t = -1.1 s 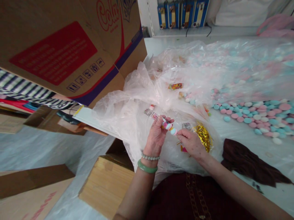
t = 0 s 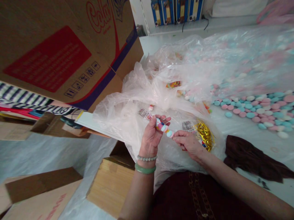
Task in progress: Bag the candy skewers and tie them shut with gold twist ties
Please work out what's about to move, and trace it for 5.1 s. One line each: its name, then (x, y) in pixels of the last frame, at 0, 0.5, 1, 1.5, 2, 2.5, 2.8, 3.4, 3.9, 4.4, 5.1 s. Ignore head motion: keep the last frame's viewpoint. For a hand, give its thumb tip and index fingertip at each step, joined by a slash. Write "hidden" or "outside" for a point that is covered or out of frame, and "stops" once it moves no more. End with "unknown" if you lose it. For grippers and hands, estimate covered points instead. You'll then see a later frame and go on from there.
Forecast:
colorful candy skewer: (165, 130) (168, 128) (168, 126) (169, 127) (168, 124) (170, 126) (170, 123) (170, 125) (171, 125) (171, 125) (169, 124)
clear printed candy bag: (149, 117) (150, 115) (151, 115) (152, 117) (157, 113) (156, 114) (158, 110) (154, 114) (155, 116) (153, 112) (152, 113)
left hand: (156, 115)/(158, 118) (158, 115)/(163, 119) (158, 115)/(163, 118) (160, 116)/(164, 120) (162, 117)/(160, 115) (161, 116)/(161, 117) (164, 117)/(164, 118) (160, 114)/(161, 116) (160, 115)/(162, 117) (163, 116)/(164, 117) (163, 116)/(165, 120)
right hand: (173, 139)/(174, 141) (177, 135)/(177, 141) (177, 135)/(177, 135) (177, 135)/(178, 135) (175, 133)/(177, 136) (178, 133)/(179, 139) (176, 132)/(176, 136) (178, 135)/(177, 134) (180, 134)/(178, 133) (177, 133)/(176, 134) (176, 134)/(176, 135)

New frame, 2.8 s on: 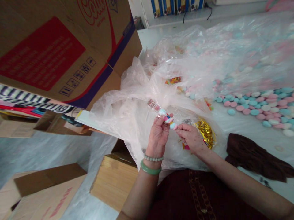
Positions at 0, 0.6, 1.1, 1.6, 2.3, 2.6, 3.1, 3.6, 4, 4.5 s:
clear printed candy bag: (157, 108) (153, 113) (154, 114) (152, 110) (151, 111) (152, 113) (151, 112) (151, 114) (153, 108) (151, 113)
left hand: (163, 115)/(164, 116) (159, 112)/(161, 114) (159, 114)/(162, 115) (162, 114)/(163, 116) (162, 114)/(165, 118) (157, 113)/(163, 116) (155, 112)/(161, 116) (159, 114)/(164, 117) (163, 116)/(163, 113) (154, 110)/(158, 111)

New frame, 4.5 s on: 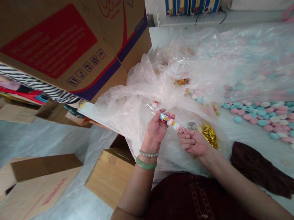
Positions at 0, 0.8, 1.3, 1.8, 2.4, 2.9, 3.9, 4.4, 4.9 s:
colorful candy skewer: (171, 122) (169, 127) (169, 128) (170, 128) (168, 129) (170, 126) stops
left hand: (160, 110)/(164, 111) (158, 114)/(162, 115) (162, 115)/(162, 116) (160, 116)/(162, 116) (158, 114)/(162, 118) (161, 115)/(168, 119) (164, 114)/(171, 119) (159, 110)/(163, 113) (160, 112)/(167, 115)
right hand: (180, 130)/(182, 132) (180, 136)/(181, 137) (177, 137)/(178, 137) (178, 136)/(179, 137) (177, 137)/(176, 142) (176, 135)/(177, 139) (180, 137)/(177, 141) stops

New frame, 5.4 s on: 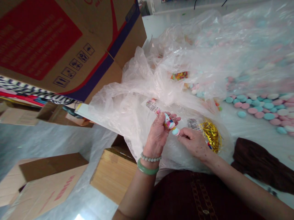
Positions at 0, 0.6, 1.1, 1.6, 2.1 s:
left hand: (164, 112)/(169, 115) (165, 114)/(172, 116) (171, 115)/(174, 116) (166, 114)/(170, 114) (169, 114)/(175, 115)
right hand: (179, 137)/(181, 140) (181, 137)/(172, 129) (179, 135)/(172, 126) (180, 135)/(179, 127) (181, 134)/(174, 131)

